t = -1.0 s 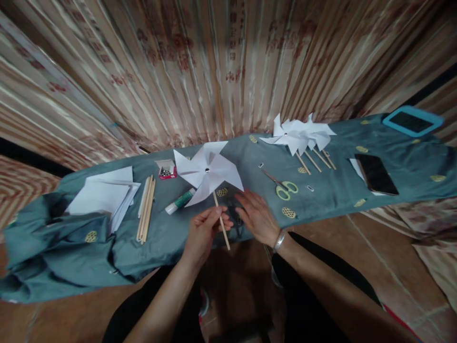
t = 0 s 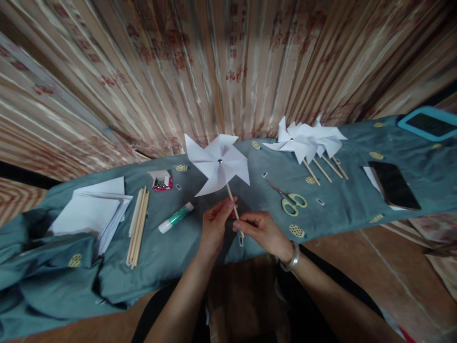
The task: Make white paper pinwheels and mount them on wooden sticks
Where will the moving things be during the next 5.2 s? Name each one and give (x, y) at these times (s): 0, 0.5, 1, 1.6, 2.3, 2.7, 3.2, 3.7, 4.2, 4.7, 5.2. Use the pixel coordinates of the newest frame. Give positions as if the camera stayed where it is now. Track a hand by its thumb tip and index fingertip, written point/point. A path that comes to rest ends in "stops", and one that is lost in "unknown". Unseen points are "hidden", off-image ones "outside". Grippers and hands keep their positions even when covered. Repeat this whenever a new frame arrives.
white paper pinwheel on a wooden stick: (220, 163) (216, 161) (235, 166) (231, 165) (231, 165) (239, 169) (234, 168) (228, 165) (227, 165) (229, 165) (231, 165)
left hand: (236, 202)/(236, 199) (234, 206)/(230, 201) (242, 214)/(237, 209) (239, 212)/(235, 207) (238, 213)/(236, 207) (242, 218)/(238, 211) (240, 215)/(235, 210) stops
right hand: (233, 223)/(233, 233) (230, 218)/(232, 228) (258, 177)/(260, 175) (253, 179)/(256, 188) (246, 188)/(246, 199) (271, 169)/(273, 166) (265, 176)/(264, 180) (255, 182)/(255, 187) (246, 190)/(247, 197) (240, 195)/(241, 201) (260, 179)/(259, 189)

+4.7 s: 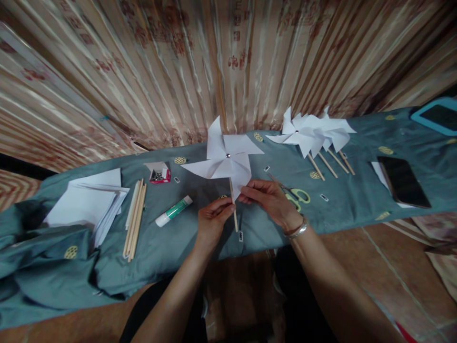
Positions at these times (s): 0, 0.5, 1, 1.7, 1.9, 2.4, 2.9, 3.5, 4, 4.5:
white paper pinwheel on a wooden stick: (228, 157) (231, 158) (238, 160) (231, 160) (229, 158) (227, 157) (227, 157) (229, 157) (242, 162) (234, 158)
right hand: (240, 189)/(241, 196) (261, 172)/(260, 183) (269, 161)/(269, 165) (262, 171)/(263, 180) (256, 175)/(261, 185) (246, 182)/(252, 192) (239, 186)/(243, 195) (249, 178)/(252, 191) (274, 159)/(272, 159) (262, 168)/(260, 172)

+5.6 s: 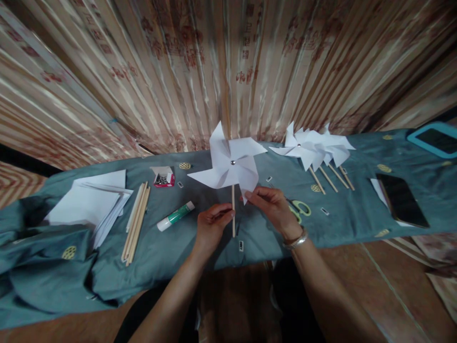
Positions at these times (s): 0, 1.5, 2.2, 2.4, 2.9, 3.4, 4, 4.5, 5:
white paper pinwheel on a wooden stick: (233, 164) (242, 168) (244, 170) (243, 169) (238, 166) (234, 163) (228, 162) (231, 161) (235, 164)
right hand: (244, 194)/(247, 204) (284, 170)/(282, 167) (280, 172)/(278, 174) (278, 174)/(277, 176) (271, 177)/(270, 180) (261, 183)/(260, 189) (246, 190)/(247, 199) (239, 195)/(241, 206) (233, 200)/(235, 211)

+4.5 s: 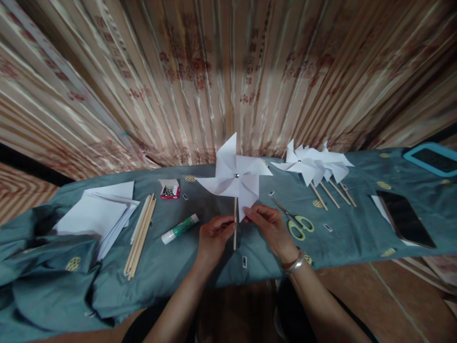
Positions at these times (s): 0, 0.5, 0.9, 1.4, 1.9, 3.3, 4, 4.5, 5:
white paper pinwheel on a wooden stick: (237, 176) (240, 179) (240, 179) (251, 186) (248, 183) (247, 181) (235, 175) (250, 164) (310, 144)
left hand: (237, 225)/(236, 220) (240, 227)/(239, 221) (239, 228)/(238, 221) (244, 237)/(242, 229) (244, 234)/(242, 228) (244, 231)/(243, 226) (243, 225)/(239, 219) (248, 223)/(244, 215) (246, 224)/(245, 218)
right hand: (244, 210)/(246, 220) (239, 215)/(240, 225) (252, 211)/(252, 224) (283, 189)/(283, 186) (276, 195)/(274, 198) (249, 216)/(253, 227) (236, 231)/(240, 236) (250, 222)/(252, 230) (308, 192)/(311, 197)

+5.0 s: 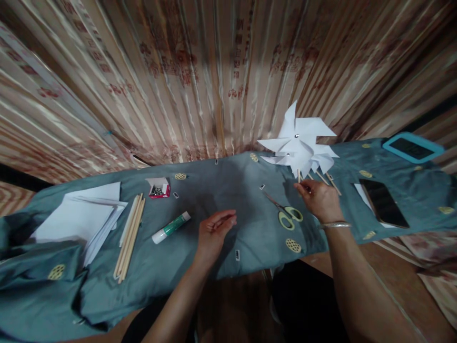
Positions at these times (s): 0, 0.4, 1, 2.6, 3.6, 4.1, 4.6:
white paper pinwheel on a wooden stick: (296, 137) (291, 145) (283, 158) stops
left hand: (236, 218)/(235, 213) (233, 219)/(232, 214) (238, 223)/(237, 218) (229, 227)/(231, 222) (215, 239)/(218, 235) (215, 252)/(223, 253) (230, 273)/(238, 276)
right hand: (295, 184)/(298, 189) (295, 187)/(298, 192) (293, 189)/(296, 192) (244, 158)/(252, 147) (210, 193)/(213, 188) unknown

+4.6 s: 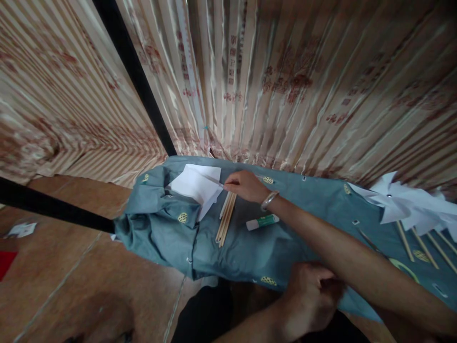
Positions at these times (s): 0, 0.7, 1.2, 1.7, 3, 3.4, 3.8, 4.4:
square white paper sheet: (196, 186) (196, 185) (197, 186) (198, 184) (201, 183) (262, 161) (323, 218) (305, 235)
green and white glue stick: (262, 222) (262, 222) (262, 222) (262, 222) (262, 222) (262, 222) (262, 222) (253, 211)
left hand: (343, 288)/(356, 296) (352, 296)/(354, 306) (344, 300)/(346, 309) (333, 295)/(343, 302) (338, 298)/(347, 304) (332, 286)/(342, 286) (298, 246)/(303, 236) (257, 219)/(255, 204)
right hand: (224, 186)/(225, 190) (214, 185)/(216, 187) (212, 183)/(216, 186) (214, 183)/(218, 185) (224, 178)/(223, 180) (289, 173)/(295, 183) (363, 243)/(362, 251) (341, 265)/(348, 281)

